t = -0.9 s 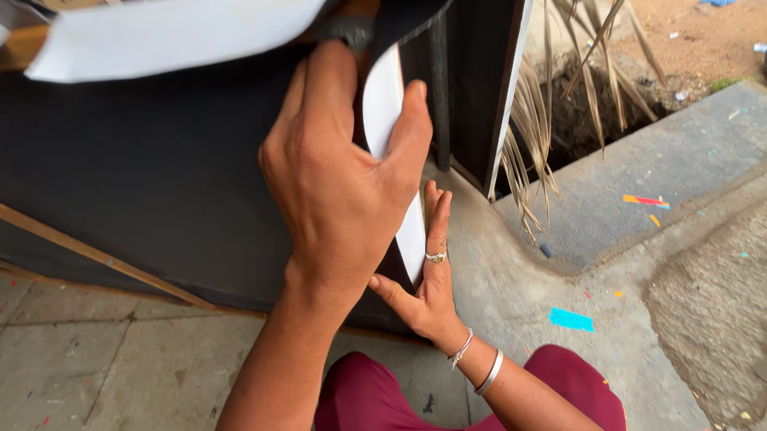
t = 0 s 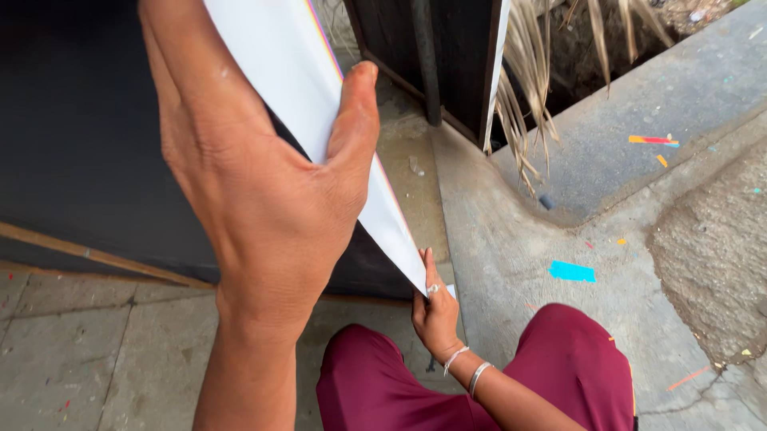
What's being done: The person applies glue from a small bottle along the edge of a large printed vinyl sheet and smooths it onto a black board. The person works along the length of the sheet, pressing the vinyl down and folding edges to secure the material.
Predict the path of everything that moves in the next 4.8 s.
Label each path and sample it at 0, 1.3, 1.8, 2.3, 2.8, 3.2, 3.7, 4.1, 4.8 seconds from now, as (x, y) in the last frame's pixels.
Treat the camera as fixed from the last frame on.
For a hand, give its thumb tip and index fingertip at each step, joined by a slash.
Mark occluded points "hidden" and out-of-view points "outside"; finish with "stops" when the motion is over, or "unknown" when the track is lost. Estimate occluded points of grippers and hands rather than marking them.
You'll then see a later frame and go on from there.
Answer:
white vinyl sheet with colored edge stripes: (324, 120) (231, 227) (258, 187) (258, 198) (234, 234) (223, 249) (231, 236) (229, 259) (213, 293)
small glue bottle with yellow label: hidden hidden (482, 339) (453, 328) (448, 341) (450, 346) (454, 331) (454, 332) (446, 329)
left hand: (349, 121)/(230, 32) (425, 311)/(417, 297) (431, 305)/(422, 298) (414, 302)/(403, 288) (413, 304)/(403, 290) (428, 314)/(417, 314) (427, 314)/(414, 316) (425, 319)/(417, 322) (416, 321)/(410, 325)
right hand: (417, 284)/(429, 244) (484, 408)/(475, 361) (486, 357)/(479, 346) (446, 335)/(454, 320) (440, 346)/(451, 335) (440, 350)/(451, 342) (442, 339)/(450, 326) (442, 338)/(446, 321) (433, 325)/(441, 319)

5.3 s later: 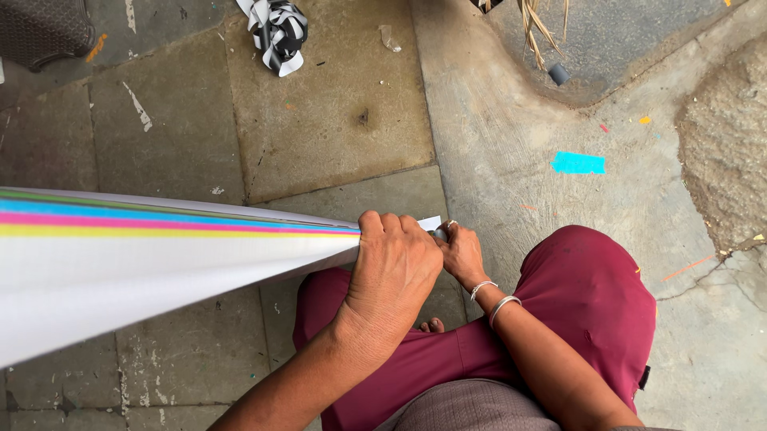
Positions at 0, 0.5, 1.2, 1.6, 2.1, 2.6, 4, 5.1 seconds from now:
white vinyl sheet with colored edge stripes: (162, 263) (190, 281) (191, 262) (189, 249) (190, 284) (159, 209) (178, 119) (219, 201)
small glue bottle with yellow label: (439, 235) (443, 231) (446, 229) (482, 276) hidden hidden hidden hidden
left hand: (399, 247)/(391, 254) (408, 252)/(402, 259) (412, 247)/(404, 255) (409, 248)/(403, 254) (404, 257)/(398, 265) (362, 263)/(338, 226) (414, 180)/(397, 181) (413, 193)/(410, 188)
right hand: (426, 233)/(435, 227) (430, 224)/(438, 217) (436, 229)/(442, 230) (490, 288)/(488, 283) (480, 343)/(475, 305) (411, 241)/(404, 222) (411, 193)/(417, 188) (416, 199)/(421, 199)

